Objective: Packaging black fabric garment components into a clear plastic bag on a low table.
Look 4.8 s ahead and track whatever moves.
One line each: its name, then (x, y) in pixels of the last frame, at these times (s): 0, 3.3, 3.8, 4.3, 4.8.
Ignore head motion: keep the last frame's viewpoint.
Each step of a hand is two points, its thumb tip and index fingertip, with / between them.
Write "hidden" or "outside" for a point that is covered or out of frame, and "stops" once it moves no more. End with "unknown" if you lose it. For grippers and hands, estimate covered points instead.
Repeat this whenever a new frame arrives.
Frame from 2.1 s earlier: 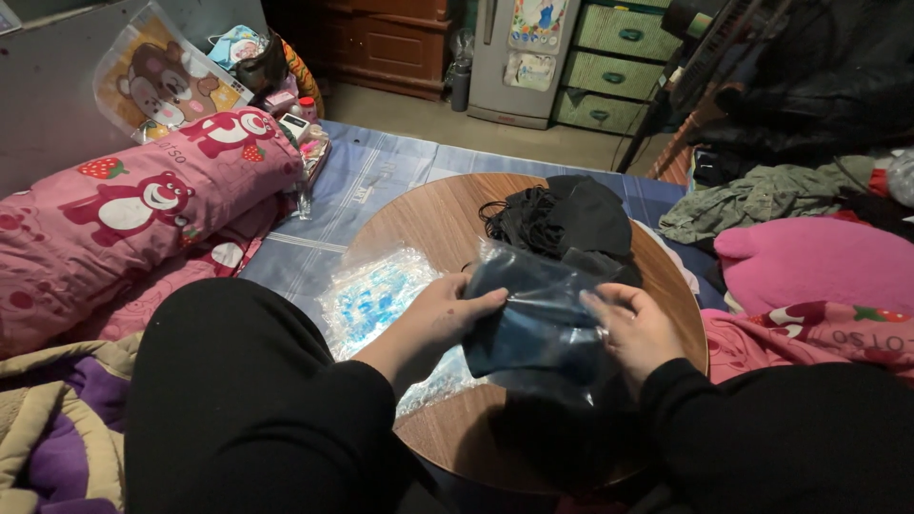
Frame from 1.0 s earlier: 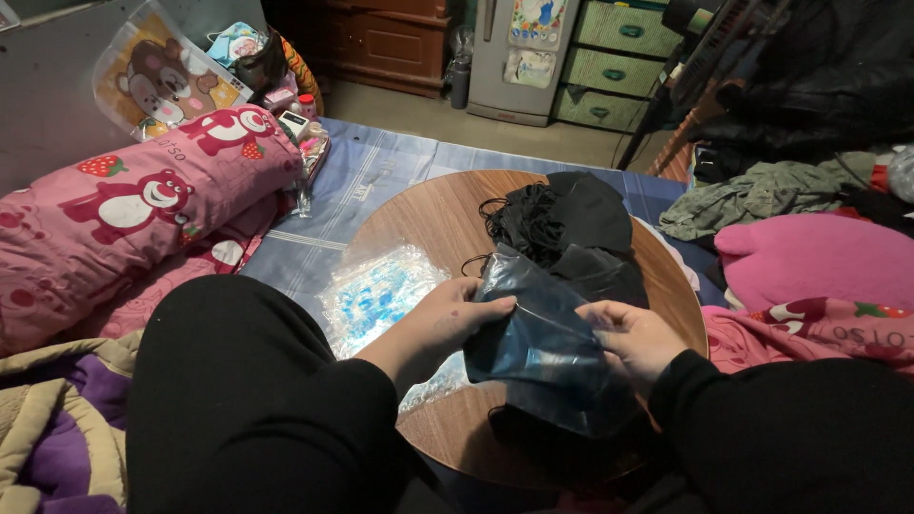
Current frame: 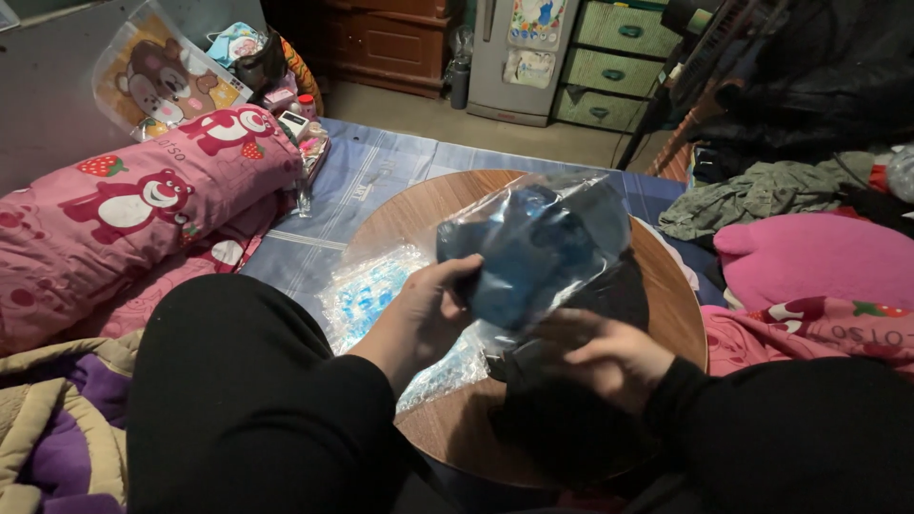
left hand: (482, 256)/(483, 255) (501, 322)/(488, 333) (500, 333)/(486, 346) (485, 345)/(474, 354) (488, 351)/(477, 360)

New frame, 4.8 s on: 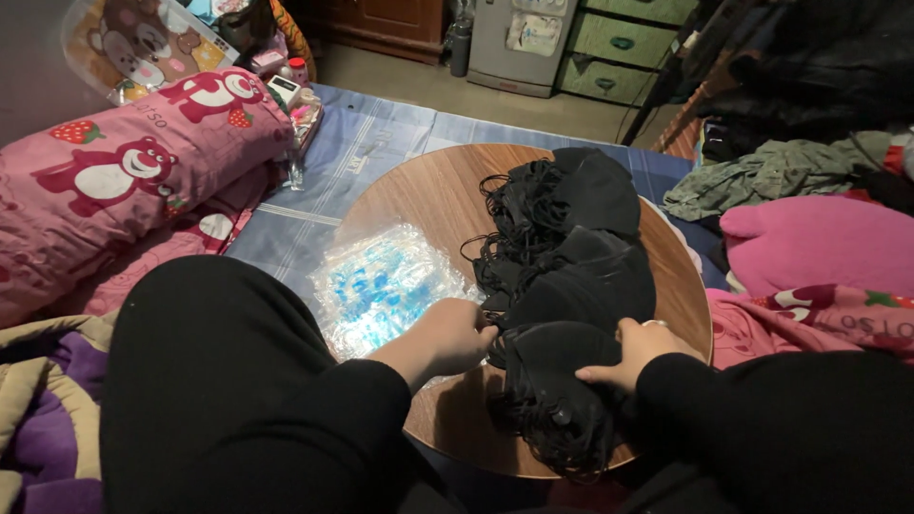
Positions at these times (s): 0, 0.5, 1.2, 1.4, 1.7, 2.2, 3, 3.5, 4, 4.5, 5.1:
black fabric mask: (561, 363) (559, 330) (547, 341) (515, 302) (492, 285) (494, 286) (488, 294) hidden hidden hidden hidden
black fabric mask: hidden hidden hidden (566, 377) (566, 377) (572, 366) (556, 323) (539, 331) (538, 328) (523, 332) (516, 332)
left hand: (494, 332)/(482, 341) (487, 327)/(475, 343) (560, 299)/(540, 313) (502, 265)/(502, 283) (491, 247)/(490, 268) (494, 255)/(485, 272) (496, 267)/(493, 282) (510, 244)/(537, 292) (546, 294)/(535, 294) (532, 294)/(526, 301) (501, 310)/(519, 326)
right hand: (583, 376)/(623, 344) (595, 332)/(613, 321) (549, 289)/(550, 278) (594, 306)/(599, 299) (608, 339)/(622, 329) (587, 373)/(622, 344) (574, 288)/(572, 257) (530, 292)/(541, 274) (535, 286)/(548, 275) (535, 304)/(542, 306) (545, 301)/(549, 316)

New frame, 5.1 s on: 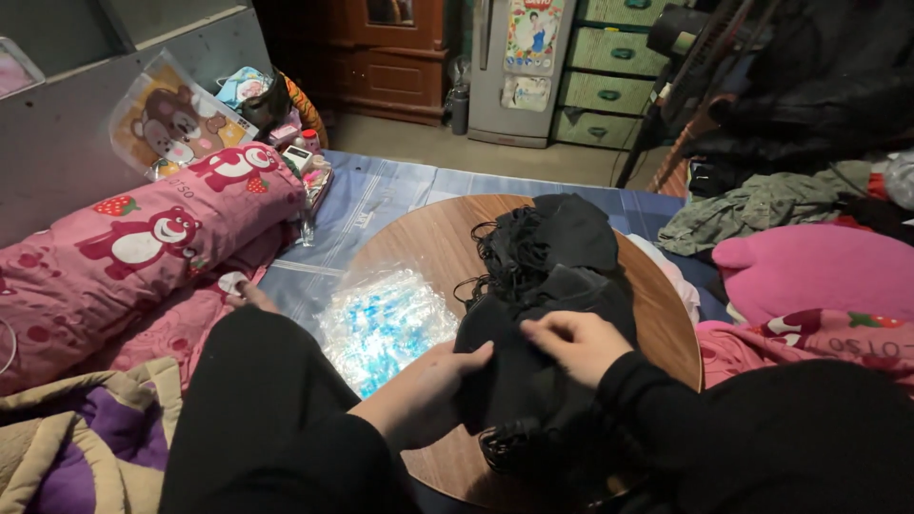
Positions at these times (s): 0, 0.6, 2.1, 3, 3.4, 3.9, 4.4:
black fabric mask: (503, 364) (473, 349) hidden hidden hidden hidden hidden
black fabric mask: hidden (556, 399) (517, 381) (512, 381) (509, 379) (502, 368) (509, 380)
left hand: (487, 344)/(505, 358) (457, 335)/(478, 345) (495, 361)/(516, 369) (515, 366)/(519, 358) (512, 363)/(523, 385) (494, 338)/(509, 388) (510, 352)/(523, 394)
right hand: (533, 333)/(537, 348) (567, 400)/(595, 362) (524, 351)/(526, 350) (517, 357)/(533, 355) (523, 347)/(523, 326) (528, 350)/(518, 327) (529, 352)/(518, 318)

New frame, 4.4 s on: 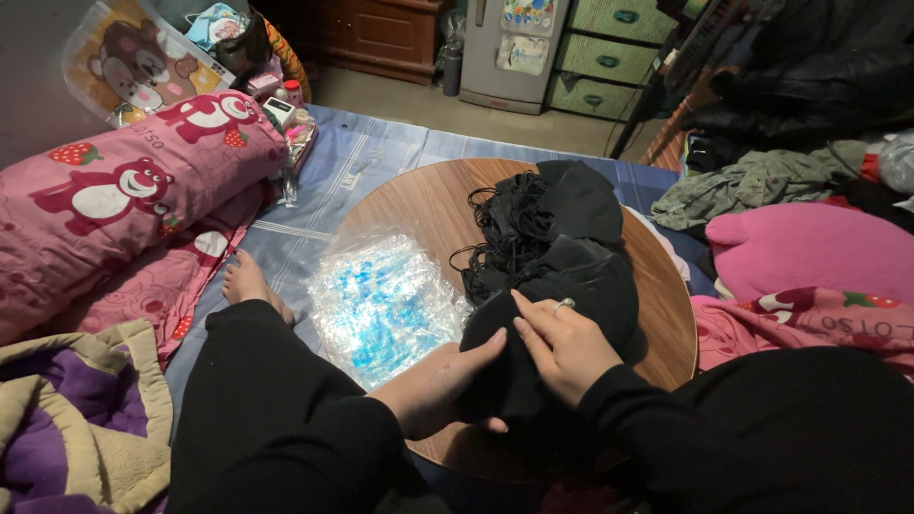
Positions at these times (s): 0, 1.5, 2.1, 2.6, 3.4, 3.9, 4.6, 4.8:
black fabric mask: (503, 357) (470, 323) (461, 309) hidden hidden hidden hidden hidden
black fabric mask: hidden (562, 381) (552, 338) (531, 343) (517, 348) (519, 350) (514, 349) (495, 328)
left hand: (504, 330)/(517, 371) (465, 306)/(466, 328) (468, 290)/(467, 318) (490, 330)/(497, 350) (503, 311)/(525, 363) (510, 331)/(527, 368) (499, 329)/(520, 355) (481, 312)/(508, 344)
right hand: (524, 329)/(513, 295) (583, 373)/(625, 369) (569, 300)/(573, 292) (547, 313)/(558, 290) (528, 323)/(532, 307) (527, 324)/(534, 312) (525, 335)/(529, 310) (568, 316)/(576, 308)

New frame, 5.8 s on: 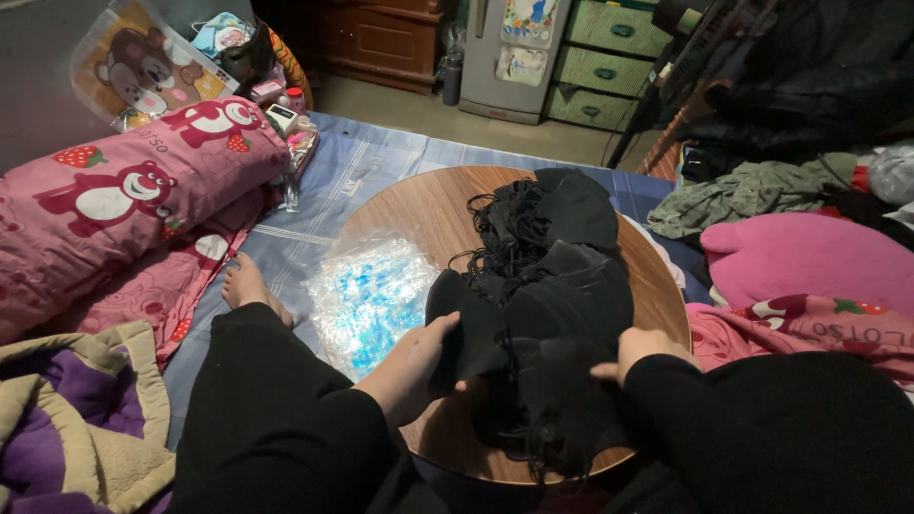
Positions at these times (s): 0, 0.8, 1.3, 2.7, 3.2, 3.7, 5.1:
black fabric mask: (566, 380) (555, 308) (522, 364) (508, 347) (475, 322) (458, 314) (468, 321)
black fabric mask: hidden hidden hidden hidden (571, 394) (566, 390) (587, 309)
left hand: (467, 307)/(459, 331) (456, 307)/(471, 327) (487, 316)/(519, 355) (503, 331)/(519, 365) (477, 307)/(487, 335) (459, 294)/(463, 318) (465, 309)/(471, 333)
right hand: (596, 373)/(630, 360) (596, 272)/(599, 265) (539, 329)/(542, 320) (527, 328)/(525, 307) (573, 357)/(584, 348) (590, 409)/(621, 389) (617, 278)/(631, 256)

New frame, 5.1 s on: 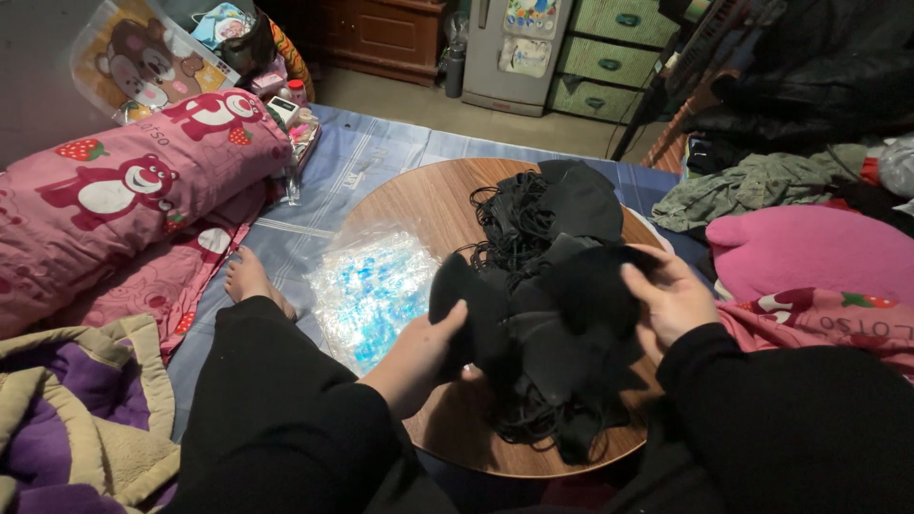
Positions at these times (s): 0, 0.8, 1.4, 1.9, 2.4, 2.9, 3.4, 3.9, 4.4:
black fabric mask: (588, 300) (528, 351) (524, 348) (510, 343) (509, 328) (471, 311) (474, 311) (468, 311) (483, 321)
black fabric mask: hidden hidden hidden hidden hidden (571, 364) (566, 357) (578, 300) (570, 293)
left hand: (466, 299)/(472, 323) (501, 311)/(531, 363) (517, 339)/(530, 367) (509, 338)/(517, 355) (502, 327)/(514, 349) (479, 303)/(475, 329) (482, 305)/(475, 326) (474, 299)/(467, 320) (479, 318)/(495, 342)
right hand: (620, 268)/(634, 246) (533, 319)/(541, 305) (528, 320)/(539, 303) (527, 322)/(526, 298) (553, 309)/(547, 303) (582, 360)/(613, 331) (589, 357)/(613, 348) (606, 287)/(623, 282) (608, 261)/(605, 261)

